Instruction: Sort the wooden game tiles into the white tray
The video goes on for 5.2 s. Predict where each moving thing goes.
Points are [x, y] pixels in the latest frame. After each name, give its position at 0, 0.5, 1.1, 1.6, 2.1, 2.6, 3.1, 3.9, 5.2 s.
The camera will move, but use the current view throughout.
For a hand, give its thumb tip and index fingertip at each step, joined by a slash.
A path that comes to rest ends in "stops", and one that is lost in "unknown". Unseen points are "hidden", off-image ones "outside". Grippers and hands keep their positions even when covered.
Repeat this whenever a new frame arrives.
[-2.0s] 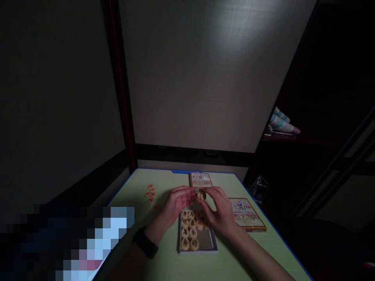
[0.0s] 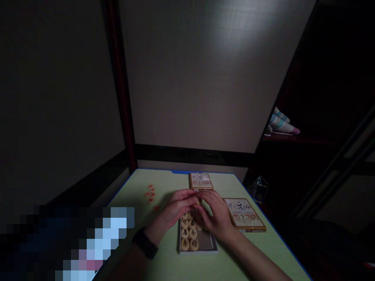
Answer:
round wooden game tile: [199, 201] [198, 200] [212, 213] [202, 205] [195, 200] [194, 201] [194, 201] [193, 201] hidden
round wooden game tile: [151, 197] [151, 197] [151, 197] [151, 197] [151, 197] [151, 197] [151, 197] [151, 197] [193, 201]
left hand: [198, 201]/[199, 194] [197, 197]/[198, 193] [187, 191]/[187, 190] [200, 212]/[200, 221] [158, 180]/[162, 181] [145, 187]/[154, 186] [147, 188]/[150, 189] [145, 194]/[146, 196] [191, 203]/[194, 198]
right hand: [199, 206]/[196, 197] [201, 204]/[198, 195] [212, 217]/[210, 211] [208, 201]/[200, 196] [199, 204]/[193, 204] [196, 206]/[190, 201] [196, 205]/[189, 200] [199, 201]/[196, 196] [206, 225]/[202, 220]

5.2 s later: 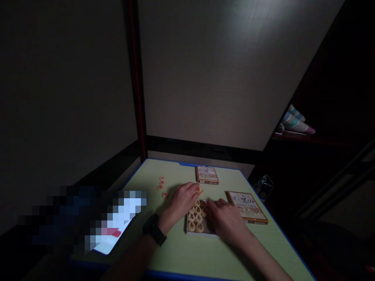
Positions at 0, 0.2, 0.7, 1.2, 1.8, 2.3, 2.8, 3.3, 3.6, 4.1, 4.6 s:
round wooden game tile: [200, 190] [200, 191] [200, 192] [200, 192] [200, 192] [200, 193] [200, 193] [200, 193] [200, 193] [200, 193] [212, 196]
left hand: [198, 192]/[201, 188] [198, 194]/[200, 190] [198, 194]/[201, 192] [198, 196]/[201, 194] [199, 197]/[202, 194] [199, 197]/[202, 193] [199, 197]/[202, 193] [199, 196]/[202, 194] [199, 196]/[202, 194] [199, 197]/[203, 193] [207, 201]/[205, 192]
right hand: [211, 213]/[207, 208] [212, 215]/[207, 210] [214, 221]/[207, 217] [214, 221]/[208, 218] [207, 222]/[198, 216] [210, 220]/[205, 222] [214, 219]/[205, 215] [215, 223]/[210, 221] [212, 222]/[207, 218] [212, 215]/[209, 213] [213, 200]/[210, 193]

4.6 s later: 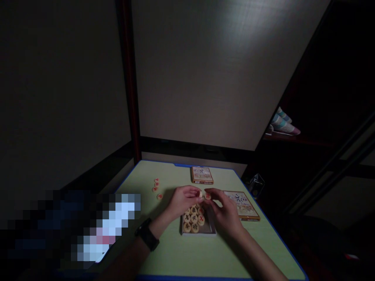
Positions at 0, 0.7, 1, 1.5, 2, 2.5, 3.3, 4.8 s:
round wooden game tile: [207, 196] [210, 213] [208, 212] hidden hidden hidden hidden hidden
round wooden game tile: [201, 194] [197, 193] [196, 193] [197, 194] [197, 194] [196, 195] [207, 213] [197, 187]
left hand: [202, 201]/[200, 193] [202, 201]/[198, 192] [200, 201]/[198, 193] [201, 202]/[198, 193] [201, 202]/[198, 194] [199, 202]/[199, 192] [202, 197]/[199, 193] [164, 198]/[163, 195]
right hand: [208, 200]/[205, 193] [210, 211]/[209, 213] [211, 213]/[205, 216] [210, 214]/[205, 218] [209, 213]/[206, 219] [208, 211]/[204, 214] [209, 212]/[204, 213] [199, 189]/[194, 189]

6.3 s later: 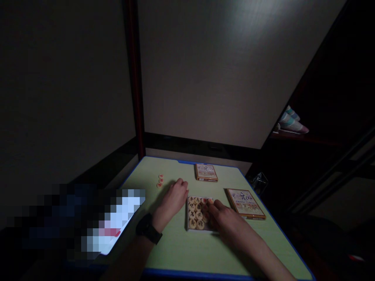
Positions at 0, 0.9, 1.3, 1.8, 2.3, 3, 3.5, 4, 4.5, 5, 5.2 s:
round wooden game tile: hidden [207, 213] [215, 222] [211, 225] [216, 226] [216, 226] [216, 226] [216, 226] [216, 226] hidden hidden
round wooden game tile: [159, 185] [159, 185] [159, 185] [159, 185] hidden hidden hidden [218, 191] [220, 193] [217, 220] [218, 223]
round wooden game tile: [161, 181] [161, 181] [161, 181] [161, 181] hidden hidden hidden hidden [208, 187] [208, 192] [208, 193]
left hand: [186, 189]/[187, 191] [211, 222]/[211, 202] [209, 212]/[207, 202] [207, 207]/[206, 200] [181, 179]/[182, 176] unknown
right hand: [213, 220]/[203, 208] [208, 216]/[198, 209] [217, 231]/[212, 224] [218, 235]/[210, 231] [212, 212]/[211, 212] [219, 190]/[216, 195] [217, 192]/[214, 197] [214, 200]/[214, 188] [218, 195]/[213, 192] [211, 225]/[215, 220] [212, 225]/[216, 221]

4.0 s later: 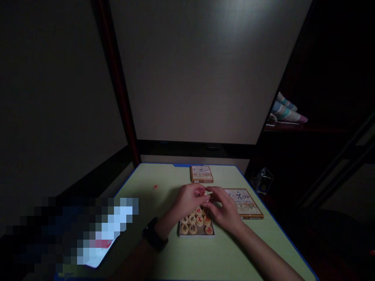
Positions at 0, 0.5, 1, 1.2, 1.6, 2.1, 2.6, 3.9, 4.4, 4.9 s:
round wooden game tile: [207, 193] [209, 195] [207, 223] [208, 226] [207, 227] [208, 229] [208, 229] hidden hidden hidden
round wooden game tile: hidden [197, 189] [197, 195] [197, 196] [197, 198] [197, 198] [198, 198] hidden hidden hidden
left hand: [207, 196]/[207, 192] [200, 192]/[199, 188] [202, 197]/[203, 194] [203, 199]/[203, 196] [202, 201]/[203, 197] [203, 201]/[203, 198] [203, 202]/[204, 197] [207, 241]/[209, 217] [199, 248]/[198, 231] [200, 247]/[201, 229]
right hand: [205, 202]/[205, 190] [210, 197]/[205, 194] [204, 229]/[208, 223] [205, 229]/[209, 224] [205, 229]/[209, 223] [205, 232]/[203, 230] [206, 233]/[203, 227] [206, 236]/[197, 229] [202, 230]/[196, 229] [205, 228]/[201, 232]

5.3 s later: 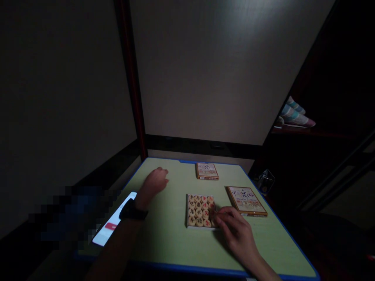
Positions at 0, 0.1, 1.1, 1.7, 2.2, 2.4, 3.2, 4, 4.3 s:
round wooden game tile: [173, 190] [176, 193] [210, 224] [213, 224] [215, 223] [215, 223] hidden hidden hidden
printed game box lid: [246, 201] [246, 201] [246, 201] [246, 201] [246, 201] [246, 201] [209, 200] [202, 212] [202, 212]
left hand: [167, 180]/[169, 177] [162, 180]/[164, 178] [209, 229]/[213, 211] [193, 186]/[194, 189] [195, 188]/[194, 195] [194, 189]/[193, 196] [189, 179]/[191, 188] [194, 193]/[194, 195] [193, 196]/[194, 198]
right hand: [218, 220]/[213, 219] [218, 220]/[213, 220] [215, 228]/[207, 220] [210, 228]/[204, 223] [209, 227]/[205, 214] [223, 209]/[224, 199] [201, 200]/[204, 191] [185, 232]/[193, 207] [192, 233]/[195, 209]

